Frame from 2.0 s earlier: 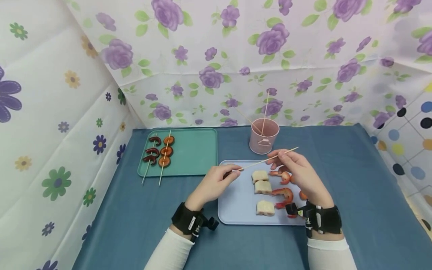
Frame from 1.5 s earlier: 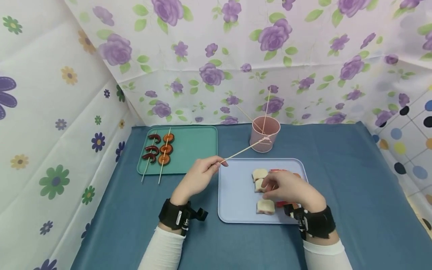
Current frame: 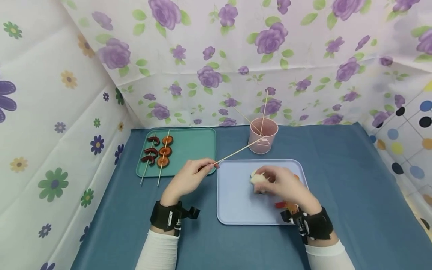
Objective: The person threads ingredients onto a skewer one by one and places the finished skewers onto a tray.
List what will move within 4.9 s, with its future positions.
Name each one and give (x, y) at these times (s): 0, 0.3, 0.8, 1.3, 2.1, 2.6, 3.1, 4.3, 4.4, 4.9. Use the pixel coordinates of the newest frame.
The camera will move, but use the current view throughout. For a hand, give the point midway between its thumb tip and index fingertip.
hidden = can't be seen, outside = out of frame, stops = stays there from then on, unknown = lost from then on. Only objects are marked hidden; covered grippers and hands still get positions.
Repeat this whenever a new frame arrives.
wooden skewer: (231, 155) (231, 155) (237, 164) (237, 164) (257, 166) (257, 166) (246, 159) (229, 150) stops
white food cube: (259, 180) (272, 155) (278, 152) (276, 152) (244, 170) (244, 170) (235, 164) (219, 156) stops
left hand: (214, 166) (213, 165) (216, 172) (217, 172) (233, 177) (234, 176) (226, 170) (211, 162) stops
right hand: (251, 180) (269, 151) (276, 146) (275, 147) (243, 168) (242, 168) (249, 166) (255, 189) (256, 191) (255, 194)

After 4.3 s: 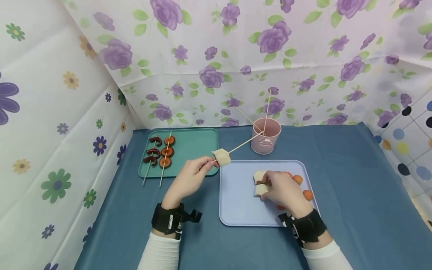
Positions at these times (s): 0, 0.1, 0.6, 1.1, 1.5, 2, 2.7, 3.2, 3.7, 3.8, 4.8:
wooden skewer: (232, 151) (232, 151) (232, 151) (232, 153) (239, 161) (242, 164) (243, 166) (245, 165) (249, 169) (248, 169) (244, 167)
white food cube: (221, 157) (222, 157) (222, 157) (222, 158) (227, 165) (230, 169) (230, 170) (233, 170) (238, 173) (238, 173) (233, 170)
white food cube: (261, 191) (261, 191) (261, 194) (262, 182) (283, 151) (285, 151) (286, 152) (271, 157) (256, 168) stops
left hand: (214, 163) (214, 163) (214, 163) (214, 164) (217, 170) (221, 172) (221, 173) (223, 174) (227, 176) (227, 176) (222, 173)
right hand: (258, 189) (258, 191) (258, 195) (254, 181) (279, 148) (284, 145) (283, 146) (270, 154) (254, 165) stops

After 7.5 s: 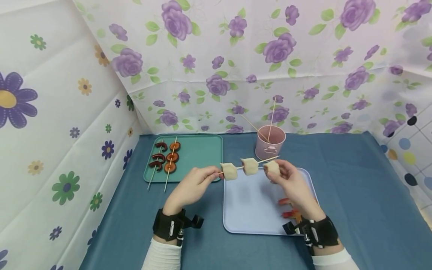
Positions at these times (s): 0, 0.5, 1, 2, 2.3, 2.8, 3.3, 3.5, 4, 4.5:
wooden skewer: (240, 167) (242, 168) (242, 171) (244, 174) (243, 173) (237, 161) (202, 142) (190, 145) (184, 156) (185, 158)
white food cube: (229, 171) (230, 173) (231, 175) (233, 176) (232, 176) (225, 166) (196, 150) (186, 152) (183, 160) (184, 162)
white food cube: (250, 167) (252, 168) (252, 171) (255, 173) (254, 173) (246, 159) (209, 134) (194, 138) (188, 150) (189, 151)
white food cube: (272, 169) (285, 160) (286, 161) (273, 168) (273, 169) (265, 152) (217, 123) (199, 128) (191, 142) (191, 143)
left hand: (219, 174) (220, 176) (221, 177) (222, 178) (221, 177) (215, 171) (192, 158) (184, 160) (181, 166) (183, 168)
right hand: (265, 166) (280, 156) (281, 156) (269, 162) (267, 163) (270, 160) (273, 160) (273, 161) (269, 163) (267, 164)

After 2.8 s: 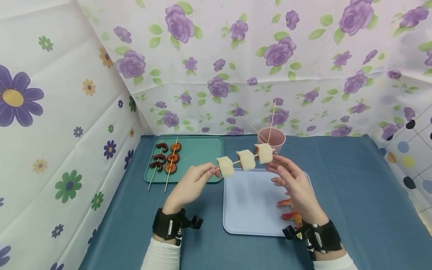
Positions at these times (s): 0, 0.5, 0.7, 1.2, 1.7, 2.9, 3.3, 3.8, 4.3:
wooden skewer: (237, 162) (203, 142) (191, 145) (185, 157) (185, 159) (186, 162) stops
white food cube: (225, 167) (197, 150) (187, 152) (183, 161) (185, 162) (186, 166) stops
white food cube: (246, 160) (210, 136) (195, 139) (188, 151) (189, 152) stops
white food cube: (265, 153) (218, 124) (200, 129) (192, 143) stops
left hand: (216, 171) (193, 159) (185, 160) (182, 167) (184, 168) (182, 174) (182, 173) (191, 159) (238, 144)
right hand: (270, 162) (273, 161) (273, 162) (269, 164) (267, 165) (266, 167) (267, 167) (282, 158) (278, 126)

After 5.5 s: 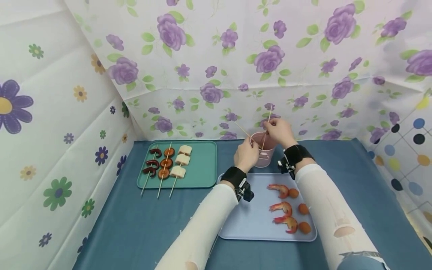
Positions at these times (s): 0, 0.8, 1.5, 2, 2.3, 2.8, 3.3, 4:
wooden skewer: (266, 130) (280, 129) (272, 159) (253, 173) (248, 171) (239, 167) (237, 166) (233, 164)
orange shrimp: (290, 222) (290, 222) (290, 222) (290, 222) (290, 222) (290, 222) (283, 222) (276, 218)
left hand: (251, 140) (241, 140) (234, 160) (233, 180) (226, 178) (220, 174) (217, 174) (214, 172)
right hand: (262, 127) (279, 121) (271, 153) (255, 169) (255, 175) (279, 213) (280, 219) (273, 215)

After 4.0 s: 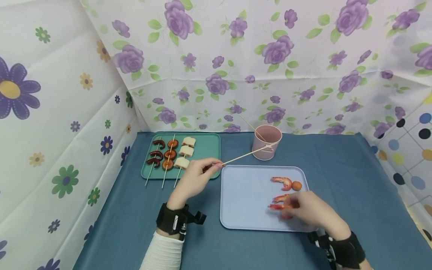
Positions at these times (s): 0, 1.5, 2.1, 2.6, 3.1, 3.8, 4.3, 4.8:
wooden skewer: (241, 156) (243, 160) (243, 160) (246, 159) (250, 159) (263, 154) stops
orange shrimp: (285, 209) (282, 152) (280, 152) (279, 153) (276, 153) (246, 168) stops
left hand: (220, 164) (221, 167) (221, 167) (224, 166) (225, 165) (234, 170) stops
right hand: (277, 208) (281, 150) (280, 150) (278, 152) (275, 154) (245, 169) stops

